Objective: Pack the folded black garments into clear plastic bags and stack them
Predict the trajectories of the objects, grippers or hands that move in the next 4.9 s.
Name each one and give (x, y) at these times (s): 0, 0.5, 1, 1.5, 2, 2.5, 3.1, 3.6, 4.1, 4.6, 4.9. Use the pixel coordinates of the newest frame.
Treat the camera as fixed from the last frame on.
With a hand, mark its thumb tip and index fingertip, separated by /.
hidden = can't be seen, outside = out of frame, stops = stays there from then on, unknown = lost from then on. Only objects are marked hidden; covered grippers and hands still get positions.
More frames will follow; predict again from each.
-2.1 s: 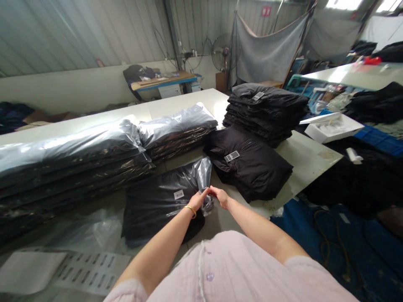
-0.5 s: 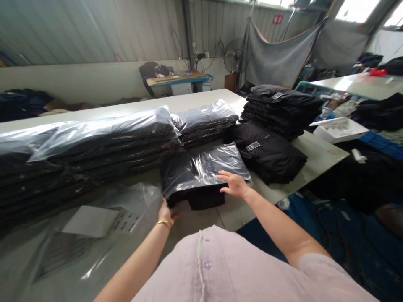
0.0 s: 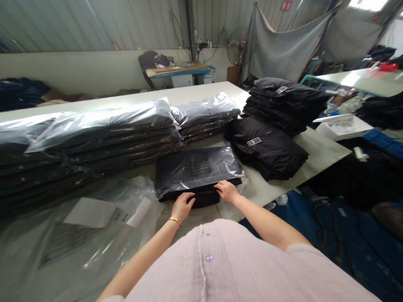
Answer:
left hand: (194, 199)/(195, 196) (205, 217)/(208, 201) (209, 216)/(208, 205) (193, 225)/(190, 211) (191, 213)/(193, 206) (191, 178)/(192, 180) (198, 190)/(196, 185) (198, 199)/(197, 196) (172, 205)/(177, 197) (203, 192)/(201, 181) (211, 192)/(213, 177)
right hand: (217, 190)/(214, 188) (208, 187)/(204, 178) (210, 202)/(206, 194) (212, 196)/(205, 189) (214, 184)/(207, 176) (213, 185)/(207, 176) (214, 188)/(208, 180) stops

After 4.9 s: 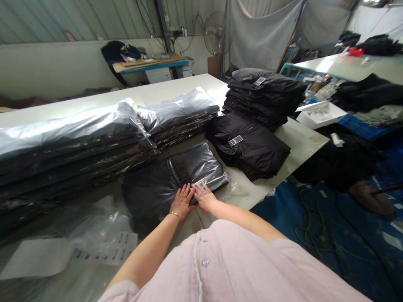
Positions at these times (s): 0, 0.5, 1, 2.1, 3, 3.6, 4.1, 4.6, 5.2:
left hand: (194, 204)/(195, 187) (194, 203)/(200, 191) (197, 203)/(201, 191) (201, 205)/(206, 199) (201, 197)/(200, 200) (204, 211)/(203, 205) (204, 218)/(204, 205) stops
right hand: (195, 202)/(191, 190) (232, 194)/(229, 184) (220, 209)/(218, 203) (219, 202)/(218, 194) (232, 179)/(233, 180) (232, 184)/(232, 183) (221, 206)/(221, 204) (217, 207)/(218, 205) (216, 209)/(218, 205)

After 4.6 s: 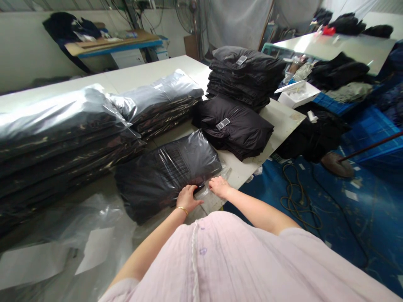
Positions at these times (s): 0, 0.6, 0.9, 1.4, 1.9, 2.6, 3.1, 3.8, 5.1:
left hand: (203, 202)/(198, 188) (201, 200)/(197, 188) (201, 200)/(197, 188) (201, 200)/(197, 188) (197, 193)/(199, 190) (197, 194)/(199, 189) (195, 191)/(197, 187) (193, 190)/(193, 183) (198, 195)/(194, 196)
right hand: (210, 189)/(211, 187) (210, 191)/(211, 187) (209, 190)/(210, 188) (210, 190)/(210, 188) (214, 189)/(213, 188) (242, 191)/(244, 190) (227, 180)/(225, 170) (228, 170)/(227, 171) (229, 167)/(228, 169)

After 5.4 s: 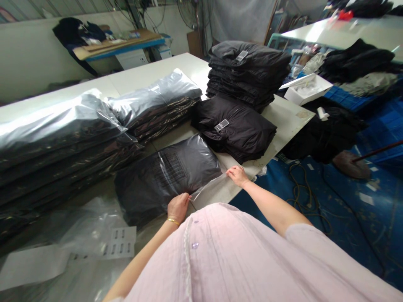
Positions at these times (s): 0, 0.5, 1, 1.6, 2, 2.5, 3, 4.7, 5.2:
left hand: (190, 197)/(189, 200) (187, 189)/(186, 194) (189, 189)/(187, 194) (187, 187)/(187, 194) (181, 180)/(182, 187) (183, 187)/(176, 180) (183, 193)/(182, 194) unknown
right hand: (228, 172)/(227, 174) (223, 171)/(225, 172) (226, 168)/(230, 166) (209, 195)/(202, 187) (208, 196)/(202, 186) (208, 196)/(202, 186) (215, 188)/(210, 177) (202, 200)/(197, 191) (189, 198)/(190, 196)

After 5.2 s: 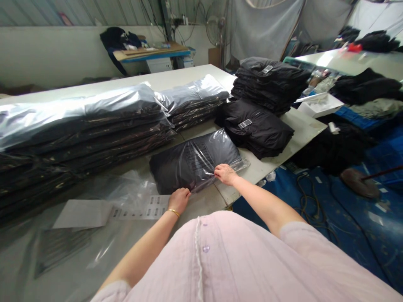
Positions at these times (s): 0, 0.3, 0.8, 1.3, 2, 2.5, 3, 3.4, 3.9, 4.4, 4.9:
left hand: (191, 194)/(190, 196) (188, 192)/(186, 194) (187, 186)/(185, 188) (190, 185)/(188, 188) (201, 189)/(201, 190) (190, 220)/(186, 214) (165, 210)/(168, 214) (93, 214)/(104, 209) (184, 215)/(179, 215) (176, 210)/(177, 214) (181, 204)/(178, 201)
right hand: (215, 177)/(215, 175) (215, 175)/(215, 175) (213, 172)/(214, 173) (216, 171)/(215, 162) (212, 187)/(209, 175) stops

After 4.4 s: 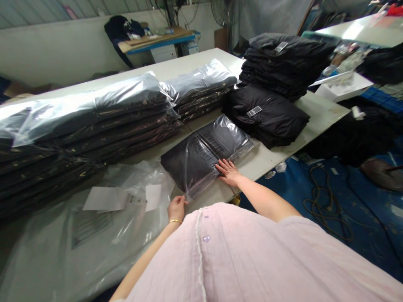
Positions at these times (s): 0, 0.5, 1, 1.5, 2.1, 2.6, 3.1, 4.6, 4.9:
folded black garment in clear plastic bag: (205, 154) (206, 155) (203, 152) (203, 153) (203, 151) (205, 140) (212, 145) (212, 161) (212, 161)
left hand: (184, 197)/(185, 200) (189, 192)/(186, 188) (196, 192)/(195, 181) (195, 193)/(191, 181) (190, 189)/(190, 181) (175, 161)/(175, 157) (151, 132)/(149, 136) unknown
right hand: (220, 178)/(216, 165) (216, 182)/(210, 170) (227, 173)/(218, 166) (248, 148)/(245, 140) (247, 151)/(244, 141) (247, 137)/(242, 135) (254, 97)/(251, 97) (229, 152)/(229, 141) (229, 152)/(229, 142)

